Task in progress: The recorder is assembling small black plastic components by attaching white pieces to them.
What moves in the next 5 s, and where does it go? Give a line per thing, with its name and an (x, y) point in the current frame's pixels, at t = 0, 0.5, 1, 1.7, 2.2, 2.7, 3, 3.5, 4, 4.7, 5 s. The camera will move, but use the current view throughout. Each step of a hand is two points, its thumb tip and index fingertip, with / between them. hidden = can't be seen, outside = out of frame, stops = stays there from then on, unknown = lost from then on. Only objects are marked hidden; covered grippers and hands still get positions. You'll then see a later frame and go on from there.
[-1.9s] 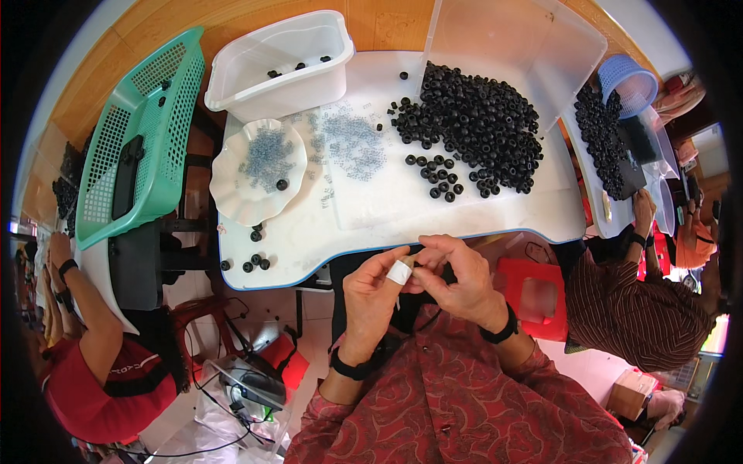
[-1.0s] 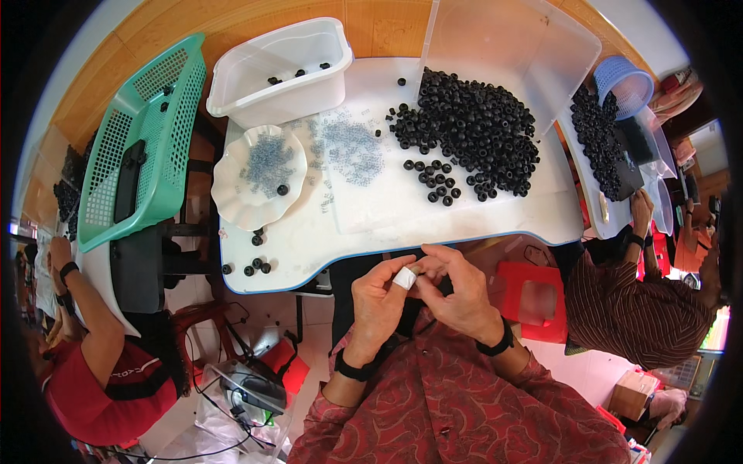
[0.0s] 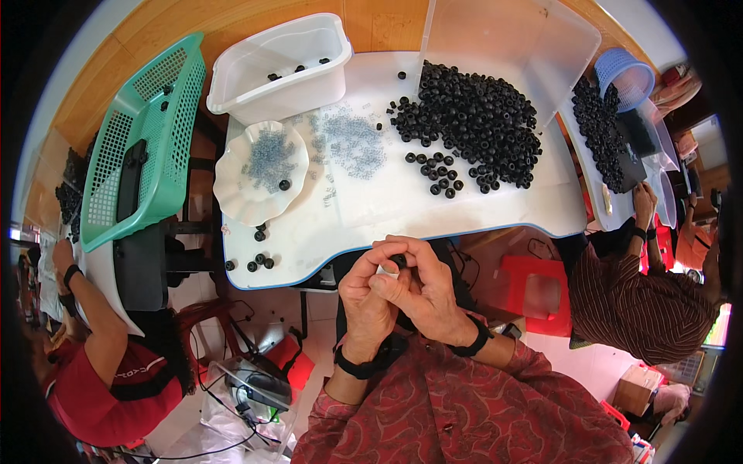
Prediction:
small black plastic wheel: (398, 261) (393, 261) (398, 272) (387, 276) hidden hidden hidden (418, 286) (416, 303) (384, 262) (332, 191)
left hand: (393, 269)/(392, 260) (388, 273)/(387, 256) (393, 278)/(396, 256) (377, 287)/(387, 271) (381, 282)/(381, 262) (401, 288)/(394, 272) (393, 282)/(399, 272) (393, 289)/(412, 271) (405, 304)/(412, 289) (371, 263)/(381, 248) (318, 188)/(330, 181)
right hand: (380, 283)/(389, 241) (373, 286)/(386, 239) (374, 293)/(382, 241) (366, 301)/(381, 238) (394, 290)/(388, 254) (417, 288)/(402, 279) (421, 292)/(404, 280) (435, 282)/(419, 271) (431, 297)/(424, 290) (429, 279)/(423, 271) (437, 271)/(432, 264)

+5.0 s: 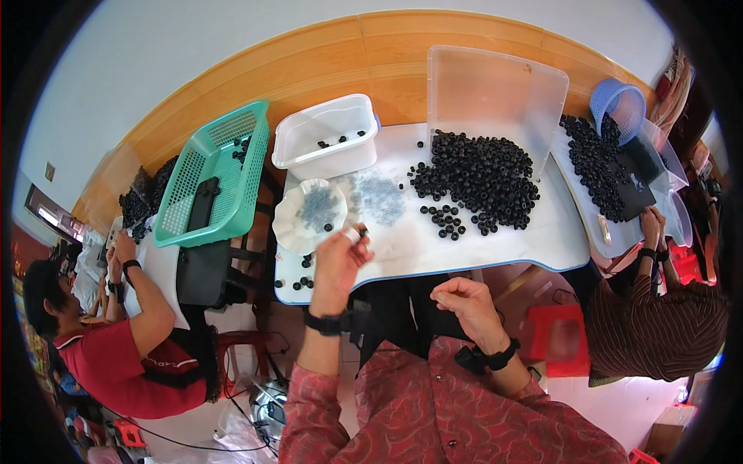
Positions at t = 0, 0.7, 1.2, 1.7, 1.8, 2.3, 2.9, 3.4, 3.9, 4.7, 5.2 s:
left hand: (352, 229)/(361, 225) (330, 226)/(337, 225) (342, 254)/(344, 247) (342, 255)/(344, 250) (342, 256)/(344, 251) (351, 254)/(351, 249) stops
right hand: (441, 295)/(437, 291) (505, 250)/(506, 245) (504, 244)/(506, 239) (504, 249)/(504, 244) (503, 250)/(503, 244) (504, 244)/(504, 240) (506, 240)/(505, 237) (506, 240)/(506, 238) (506, 240)/(506, 238) (478, 218)/(474, 212) (442, 194)/(428, 182)

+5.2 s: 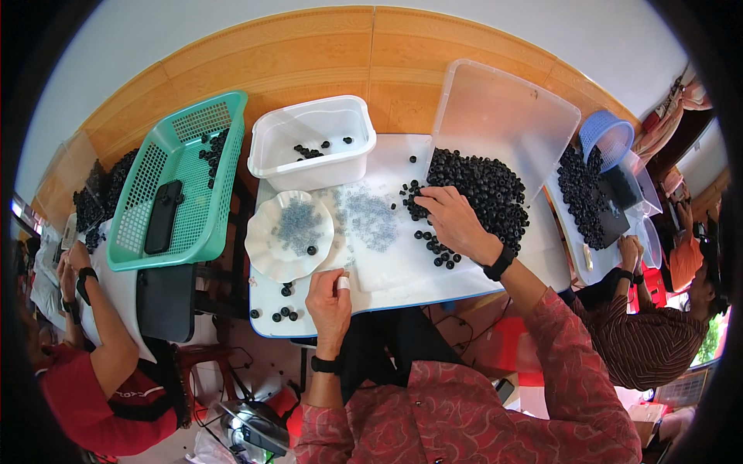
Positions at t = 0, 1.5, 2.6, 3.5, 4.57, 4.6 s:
right hand: (437, 217)/(423, 204) (401, 206)/(396, 200) (456, 241)/(456, 239) (429, 248)/(416, 236) (459, 221)/(446, 222) (461, 217)/(449, 219)

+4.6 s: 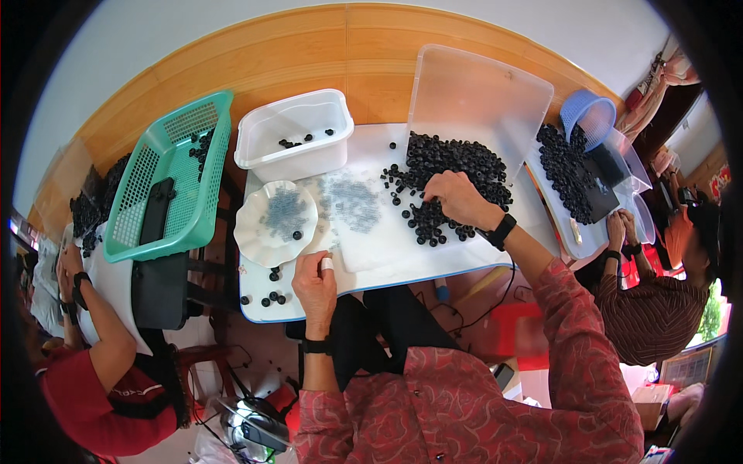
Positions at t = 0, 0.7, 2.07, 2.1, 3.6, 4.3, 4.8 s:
right hand: (443, 197)/(431, 200) (434, 243)/(435, 237) (451, 229)/(430, 219) (452, 229)/(432, 219) (428, 205)/(412, 193) (399, 189)/(393, 184) (414, 197)/(411, 195)

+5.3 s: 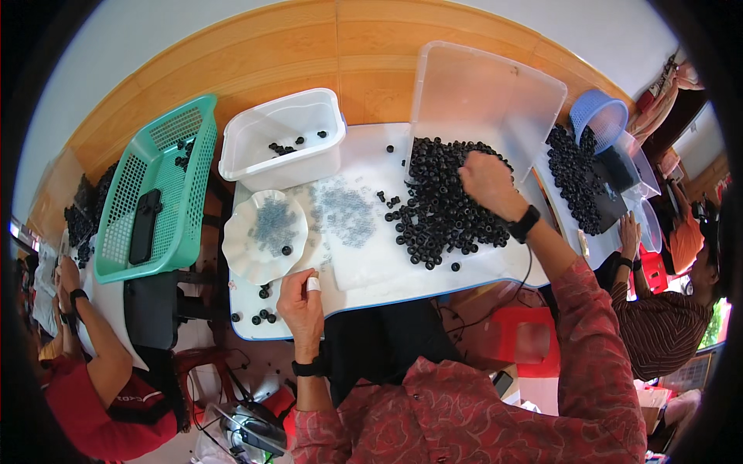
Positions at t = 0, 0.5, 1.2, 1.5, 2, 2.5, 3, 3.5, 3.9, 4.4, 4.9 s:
large clear plastic bin: (483, 119) (482, 118) (474, 111) stops
right hand: (465, 170)/(474, 171) (521, 148)/(530, 163) (520, 134)/(521, 157) (517, 134)/(517, 154) (517, 141)/(524, 156) (398, 190)/(397, 185) (386, 195)/(386, 190) (391, 191)/(390, 189) (407, 197)/(408, 193) (410, 215)/(410, 211) (435, 212)/(435, 209)

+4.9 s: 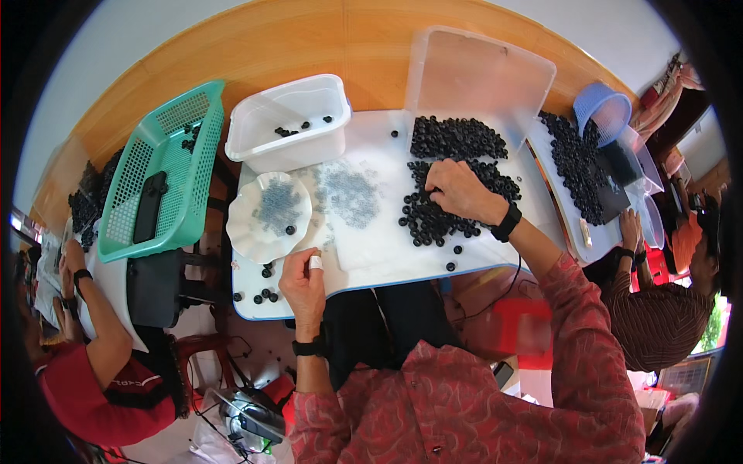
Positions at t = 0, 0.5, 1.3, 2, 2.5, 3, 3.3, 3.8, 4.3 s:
small black plastic wheel: hidden (454, 257) (410, 288) (395, 284) (383, 281) (386, 278) (392, 275) stops
left hand: (314, 262)/(315, 251) (311, 263)/(311, 252) (374, 296)/(379, 281) (365, 294)/(365, 281) (325, 260)/(322, 250) (318, 257)/(315, 253) (323, 268)/(327, 263) (376, 285)/(380, 285) (395, 296)/(398, 296)
right hand: (435, 196)/(435, 193) (450, 272)/(457, 258) (416, 291)/(413, 285) (386, 289)/(380, 294) (387, 282)/(386, 280) (391, 279)/(390, 275) (394, 276)/(396, 269) (397, 283)/(396, 278) (409, 295)/(406, 293)

